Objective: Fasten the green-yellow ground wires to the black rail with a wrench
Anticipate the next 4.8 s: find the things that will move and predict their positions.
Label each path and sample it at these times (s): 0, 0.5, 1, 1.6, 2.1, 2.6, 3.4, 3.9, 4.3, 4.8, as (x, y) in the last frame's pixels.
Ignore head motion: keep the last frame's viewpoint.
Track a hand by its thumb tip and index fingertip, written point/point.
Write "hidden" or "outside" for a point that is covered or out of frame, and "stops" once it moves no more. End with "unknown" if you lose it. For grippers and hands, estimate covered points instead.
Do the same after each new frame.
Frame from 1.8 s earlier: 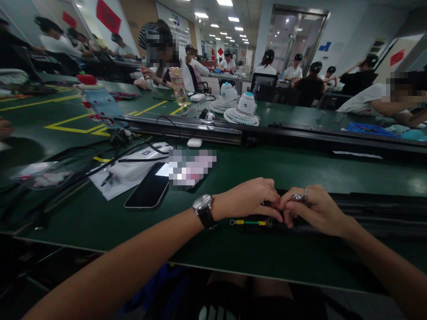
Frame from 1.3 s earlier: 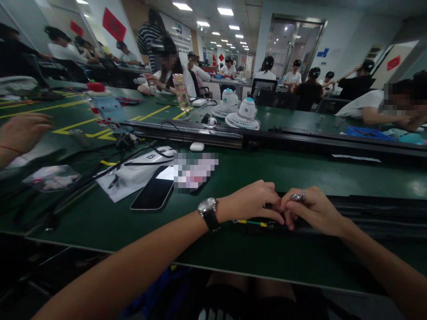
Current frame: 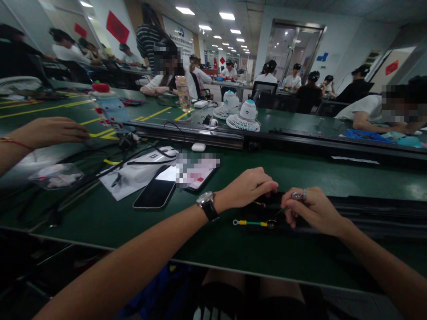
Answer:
right hand: (284, 204)/(283, 212) (283, 205)/(282, 214) (284, 205)/(280, 215) (284, 204)/(282, 213) (282, 210)/(284, 215) (281, 204)/(285, 212) (286, 196)/(289, 205) (285, 202)/(288, 207) (283, 202)/(287, 209) (284, 200)/(279, 202)

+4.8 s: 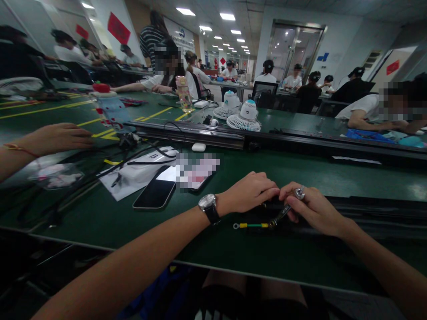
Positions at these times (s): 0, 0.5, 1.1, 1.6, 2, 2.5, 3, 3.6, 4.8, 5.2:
small silver wrench: (287, 208) (285, 208) (283, 205) (282, 204) (281, 203) (278, 202) (276, 197) (275, 200) hidden (286, 200)
left hand: (280, 193)/(277, 200) (277, 184)/(284, 179) (277, 184)/(282, 179) (281, 191)/(290, 183) (283, 191)/(294, 185) (283, 187)/(291, 186) (280, 192)/(289, 192) (281, 201)/(284, 194) (302, 215)/(286, 208) (297, 206)/(287, 199)
right hand: (285, 200)/(280, 202) (286, 199)/(280, 208) (283, 197)/(275, 197) (283, 196)/(279, 205) (282, 195)/(276, 205) (278, 193)/(275, 207) (275, 195)/(274, 209) (272, 199)/(266, 208) (282, 220)/(288, 224) (281, 205)/(287, 225)

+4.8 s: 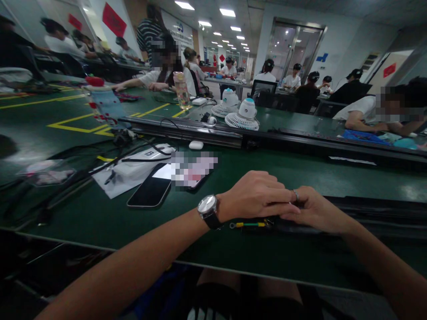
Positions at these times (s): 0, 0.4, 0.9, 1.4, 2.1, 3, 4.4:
small silver wrench: hidden (283, 199) (282, 202) (283, 211) stops
left hand: (299, 215)/(283, 208) (294, 206)/(284, 199) (283, 189)/(289, 178) (276, 184)/(282, 178) (275, 188)/(281, 182) (274, 189)/(281, 185) (271, 193)/(277, 194)
right hand: (279, 220)/(284, 224) (278, 205)/(284, 224) (283, 196)/(282, 206) (283, 209)/(280, 218) (282, 213)/(278, 222) (284, 204)/(283, 215) (283, 204)/(282, 214)

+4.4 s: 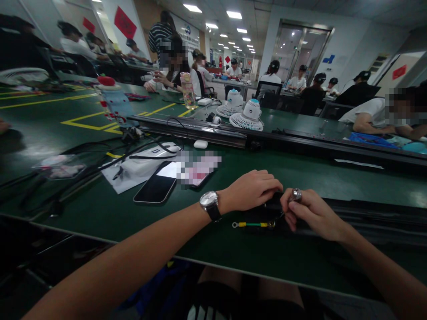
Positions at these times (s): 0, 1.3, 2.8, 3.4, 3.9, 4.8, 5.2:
small silver wrench: (286, 209) (286, 207) (284, 202) (283, 202) (280, 202) (276, 207) (275, 208)
left hand: (275, 193)/(281, 194) (276, 192)/(296, 182) (277, 192)/(299, 190) (279, 190)/(298, 189) (278, 189)/(293, 186) (270, 184)/(280, 187) (273, 192)/(273, 191)
right hand: (286, 204)/(285, 215) (288, 202)/(285, 211) (287, 200)/(281, 208) (285, 200)/(280, 204) (282, 198)/(274, 203) stops

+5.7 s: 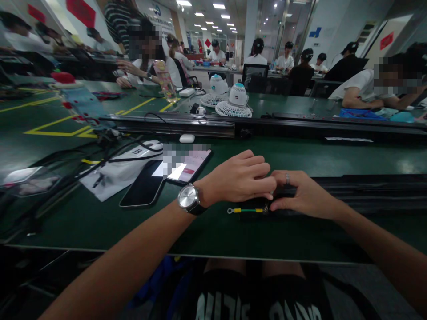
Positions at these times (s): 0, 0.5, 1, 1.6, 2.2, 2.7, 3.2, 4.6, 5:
small silver wrench: (268, 201) hidden hidden (277, 187) (274, 193) (275, 192) (279, 185) (276, 189) (275, 188)
left hand: (276, 200)/(263, 188) (287, 205)/(266, 200) (296, 199)/(272, 202) (292, 186)/(272, 191) (286, 178)/(274, 185) (285, 180)/(272, 188) (285, 184)/(286, 174) (282, 180)/(278, 176) (285, 179)/(279, 176)
right hand: (268, 210)/(271, 199) (270, 210)/(275, 202) (275, 209)/(279, 205) (272, 196)/(277, 210) (271, 194)/(277, 208) (270, 195)/(276, 207) (273, 195)/(277, 206) (276, 191)/(279, 202) (275, 192)/(273, 199)

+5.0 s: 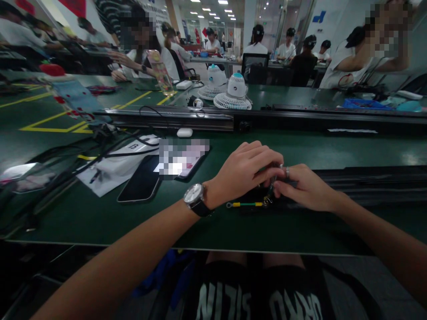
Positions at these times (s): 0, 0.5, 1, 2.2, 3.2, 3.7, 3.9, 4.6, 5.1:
left hand: (284, 172)/(278, 168) (284, 173)/(274, 170) (282, 173)/(271, 173) (282, 172)/(270, 179) stops

